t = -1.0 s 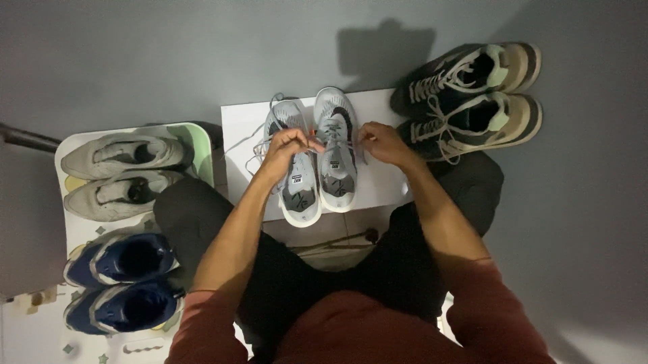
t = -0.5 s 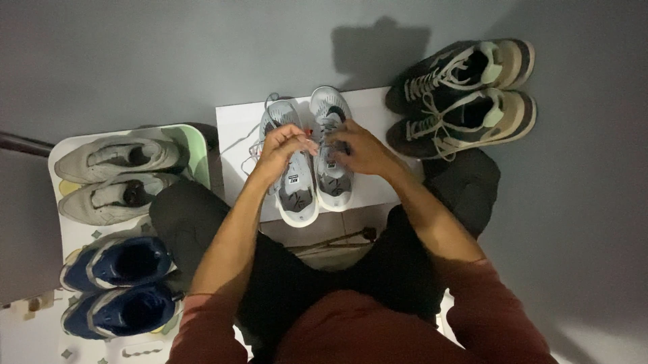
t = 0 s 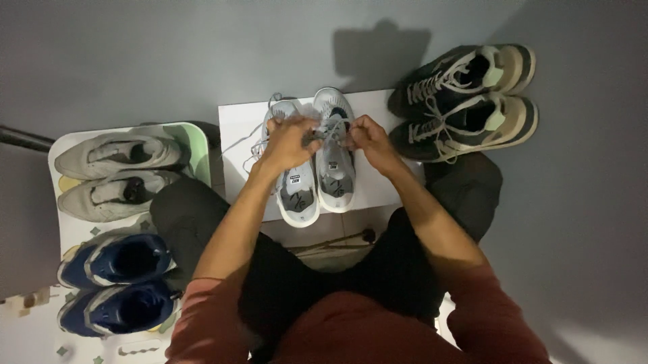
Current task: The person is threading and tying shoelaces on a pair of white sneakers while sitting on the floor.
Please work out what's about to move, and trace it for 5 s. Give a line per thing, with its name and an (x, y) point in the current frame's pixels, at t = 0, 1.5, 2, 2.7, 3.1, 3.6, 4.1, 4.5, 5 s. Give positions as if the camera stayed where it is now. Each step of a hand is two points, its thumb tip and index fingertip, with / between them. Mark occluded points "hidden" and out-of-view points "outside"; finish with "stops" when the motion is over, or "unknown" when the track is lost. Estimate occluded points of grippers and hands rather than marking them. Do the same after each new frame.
left hand: (319, 142)/(319, 127) (306, 137)/(309, 139) (307, 139)/(311, 138) (297, 141)/(299, 141) stops
right hand: (353, 129)/(351, 131) (356, 144)/(354, 147) (351, 142)/(358, 152) (356, 147)/(357, 147) (359, 150)/(355, 146) (348, 149)/(347, 148) (352, 148)/(352, 151) stops

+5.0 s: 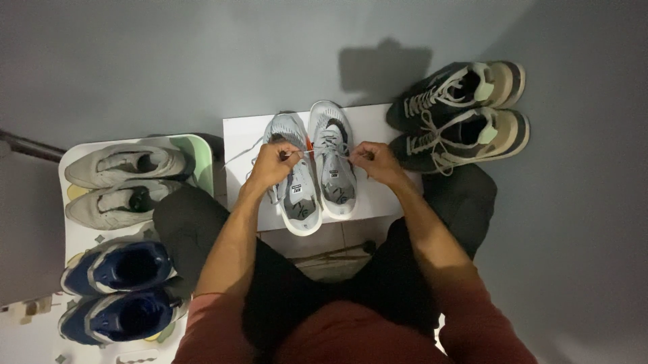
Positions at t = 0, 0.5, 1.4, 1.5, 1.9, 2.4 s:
right hand: (353, 159)/(353, 159) (350, 162)/(346, 157) (355, 162)/(354, 163) (358, 165)/(355, 167) (359, 165)/(358, 168) (368, 164)/(371, 165)

